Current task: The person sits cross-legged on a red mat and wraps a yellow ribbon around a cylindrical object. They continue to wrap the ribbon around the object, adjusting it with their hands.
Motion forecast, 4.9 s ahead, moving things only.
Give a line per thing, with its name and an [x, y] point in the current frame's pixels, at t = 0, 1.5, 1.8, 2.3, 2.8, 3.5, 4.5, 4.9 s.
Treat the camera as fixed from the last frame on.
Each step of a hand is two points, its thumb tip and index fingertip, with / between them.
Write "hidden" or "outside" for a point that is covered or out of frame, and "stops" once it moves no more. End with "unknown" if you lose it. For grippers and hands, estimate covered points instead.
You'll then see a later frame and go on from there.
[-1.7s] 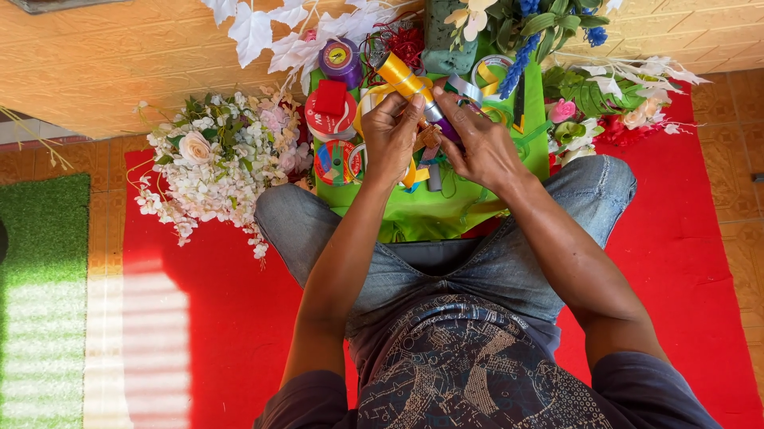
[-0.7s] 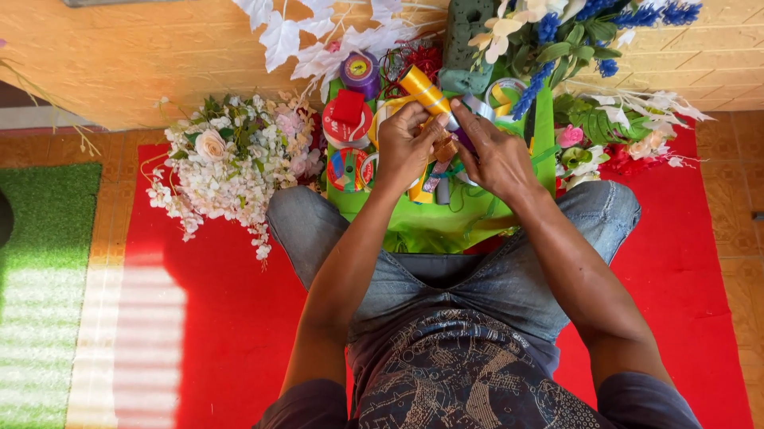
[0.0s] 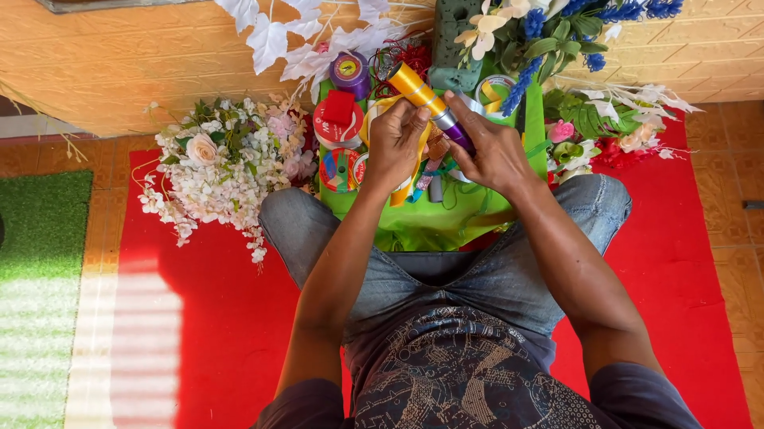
ribbon-covered tube: [441, 114] [438, 121] [437, 120] [439, 117] [445, 123] [434, 135] [416, 134] [416, 132]
yellow satin ribbon: [426, 101] [422, 108] [423, 107] [424, 130] [423, 146] [457, 121] [427, 122] [422, 127]
left hand: [430, 110]/[431, 109] [436, 118]/[427, 104] [430, 113]/[428, 103] [420, 108]/[418, 93] [426, 111]/[424, 96] [417, 119]/[418, 108] [397, 109]/[410, 103] [400, 114]/[410, 108]
right hand: [448, 142]/[445, 93] [447, 141]/[437, 103] [451, 139]/[440, 103] [432, 159]/[426, 145] [425, 166]/[423, 166] [471, 113]/[484, 101] [468, 126]/[485, 120] [418, 164]/[437, 114]

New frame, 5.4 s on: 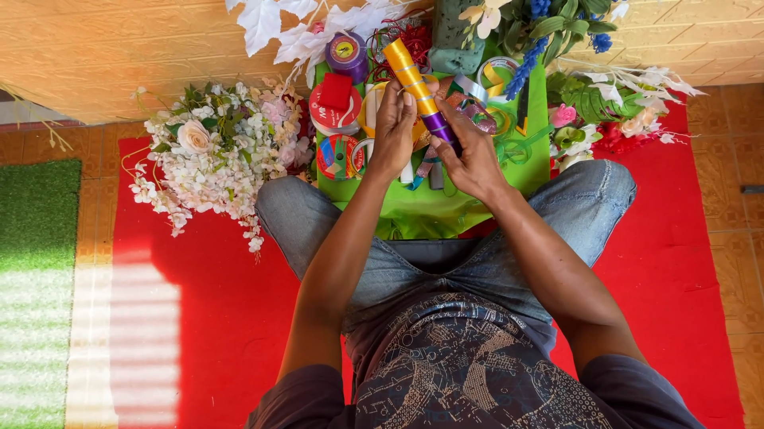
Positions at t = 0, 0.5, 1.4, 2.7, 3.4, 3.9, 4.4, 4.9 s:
ribbon-covered tube: [430, 112] [443, 112] [449, 111] [436, 114] [433, 114] [429, 119] [429, 135] [430, 142]
yellow satin ribbon: [425, 105] [436, 102] [441, 102] [438, 145] [449, 140] [452, 134] [455, 137] [449, 144]
left hand: [410, 96]/[420, 77] [431, 117]/[418, 74] [434, 118]/[432, 101] [434, 111]/[433, 111] [426, 117]/[427, 105] [425, 124]/[427, 112] [423, 133]/[432, 128] [423, 137]/[433, 124]
right hand: [436, 138]/[435, 96] [452, 135]/[449, 96] [459, 133]/[457, 96] [441, 137]/[447, 104] [440, 139]/[454, 137] [445, 132]/[447, 135] [451, 131]/[451, 137] [444, 141]/[445, 144]

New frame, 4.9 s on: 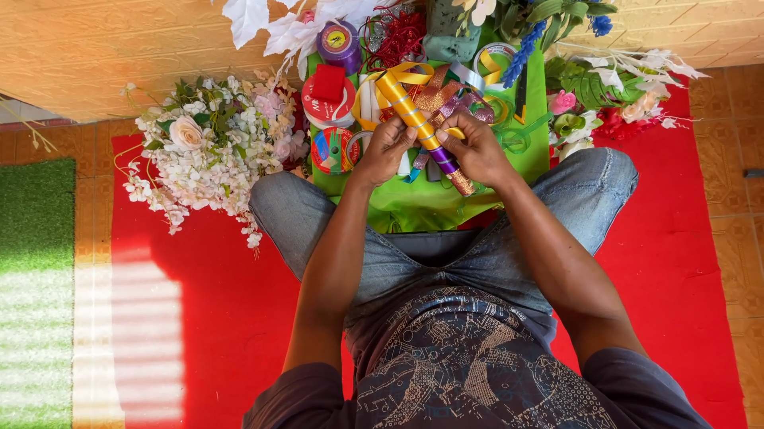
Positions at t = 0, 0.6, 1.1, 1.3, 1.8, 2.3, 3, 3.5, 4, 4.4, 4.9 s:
ribbon-covered tube: [425, 133] [423, 133] [425, 131] [423, 130] [421, 131] [420, 130] [417, 130] [417, 133] [421, 134] [425, 120] [410, 119]
yellow satin ribbon: [444, 135] [439, 137] [441, 136] [441, 136] [440, 138] [440, 140] [439, 144] [437, 142] [436, 142] [437, 129] [424, 123]
left hand: [417, 128]/[427, 114] [411, 125]/[423, 105] [415, 125]/[421, 104] [418, 127]/[422, 106] [424, 131]/[420, 106] [410, 121]/[408, 107] [407, 116]/[403, 109] [406, 115]/[405, 107] [405, 116]/[408, 101] [429, 132]/[430, 120] [410, 122]/[411, 110]
right hand: [439, 132]/[440, 135] [431, 136]/[433, 137] [433, 136]/[436, 136] [432, 136]/[435, 136] [435, 136]/[439, 136] [430, 138]/[435, 138] [429, 144]/[433, 146] [432, 140]/[435, 141] [433, 139]/[436, 138] [436, 129]/[441, 129] [434, 156]/[439, 138]

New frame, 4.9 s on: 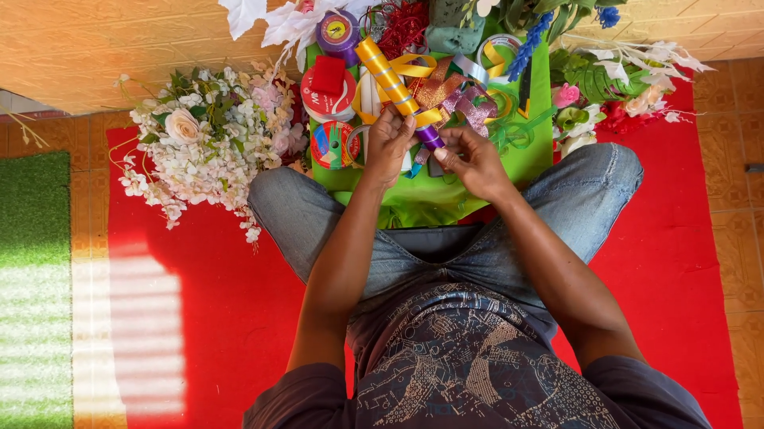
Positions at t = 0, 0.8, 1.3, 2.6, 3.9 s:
ribbon-covered tube: [412, 113] [411, 112] [409, 112] [409, 113] [397, 103]
yellow satin ribbon: [426, 118] [425, 117] [424, 119] [424, 119] [400, 114]
right hand: [436, 152]/[441, 133] [432, 154]/[437, 137] [436, 144]/[431, 132] [430, 146]/[428, 117] [479, 128]/[472, 117]

